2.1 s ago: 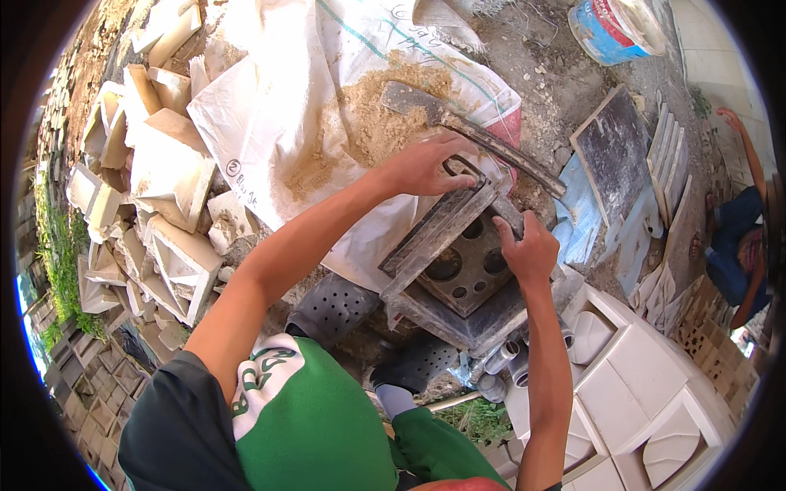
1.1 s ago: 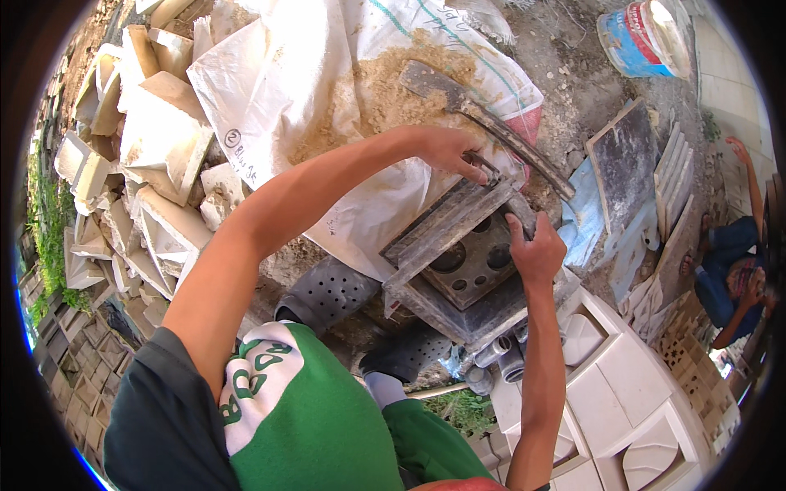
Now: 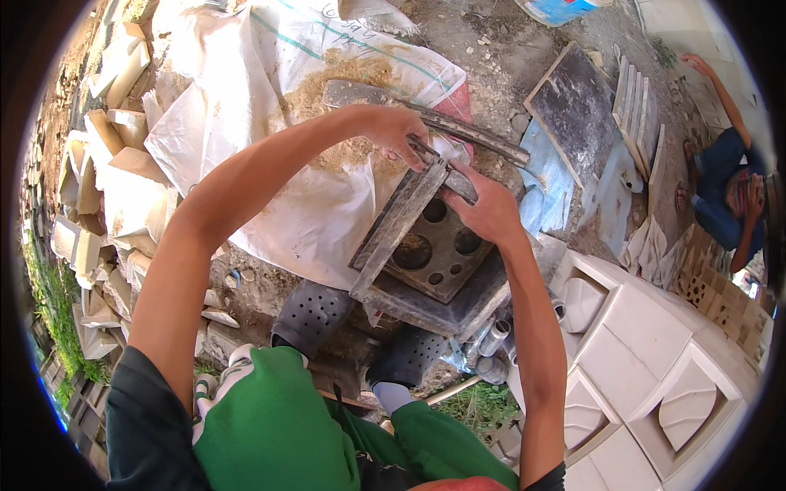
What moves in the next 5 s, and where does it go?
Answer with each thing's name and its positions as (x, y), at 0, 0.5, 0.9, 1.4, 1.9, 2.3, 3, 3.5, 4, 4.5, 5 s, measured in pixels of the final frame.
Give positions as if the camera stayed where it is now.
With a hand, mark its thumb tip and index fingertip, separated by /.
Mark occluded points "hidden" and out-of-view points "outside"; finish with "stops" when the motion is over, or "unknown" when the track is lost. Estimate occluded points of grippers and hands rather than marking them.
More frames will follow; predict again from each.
left hand: (421, 168)/(415, 156) (433, 154)/(423, 154) (418, 162)/(424, 147) (415, 162)/(429, 143) (415, 154)/(422, 136) (409, 160)/(415, 145) (419, 173)/(420, 159) (411, 166)/(413, 157) (406, 169)/(408, 167) (399, 163)/(407, 153) (417, 163)/(419, 149)
right hand: (447, 192)/(458, 162) (446, 195)/(451, 166) (447, 194)/(453, 169) (447, 196)/(457, 172) (447, 196)/(457, 169) (448, 196)/(458, 169) (448, 196)/(458, 173) (447, 196)/(459, 171) (447, 197)/(458, 168) (450, 194)/(462, 169) (449, 193)/(464, 177)

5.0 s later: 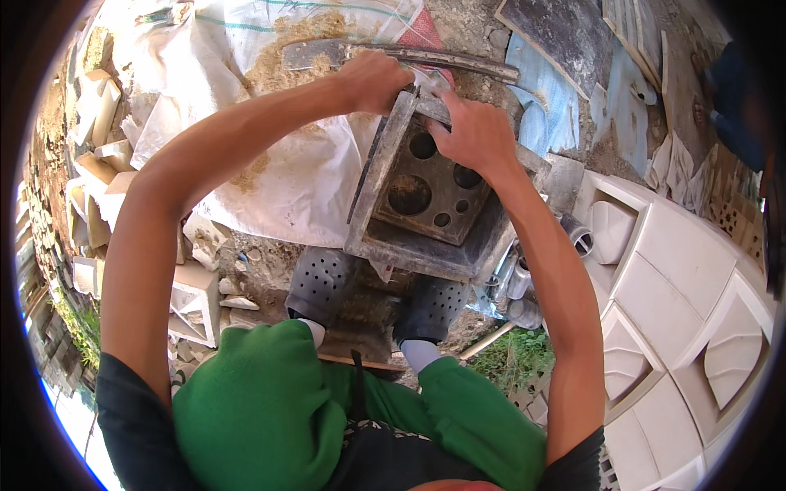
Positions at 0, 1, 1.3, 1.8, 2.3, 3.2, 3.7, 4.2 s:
square metal block mold: (430, 188) (445, 196) (437, 183) (434, 178) stops
left hand: (395, 103)/(395, 88) (393, 103)/(401, 65) (431, 282)/(450, 254) (441, 273)/(437, 245) (451, 267)/(504, 252) stops
right hand: (433, 124)/(447, 105) (528, 231)/(538, 223) (503, 224)/(491, 246) (501, 211)/(485, 230) (463, 264)/(468, 255) stops

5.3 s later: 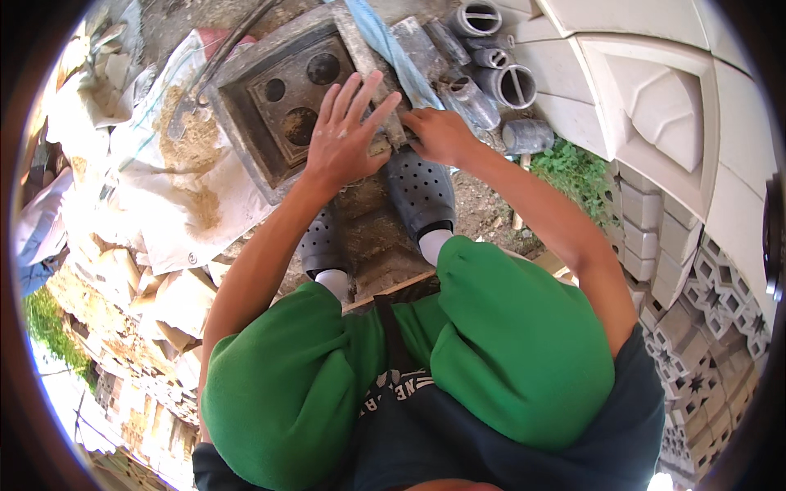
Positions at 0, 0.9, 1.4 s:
square metal block mold: (307, 101) (320, 101) (333, 98)
left hand: (384, 146)/(400, 96) (215, 111)/(215, 84) (248, 94)/(247, 87)
right hand: (415, 142)/(408, 123) (427, 145)/(431, 135) (438, 145)/(433, 128)

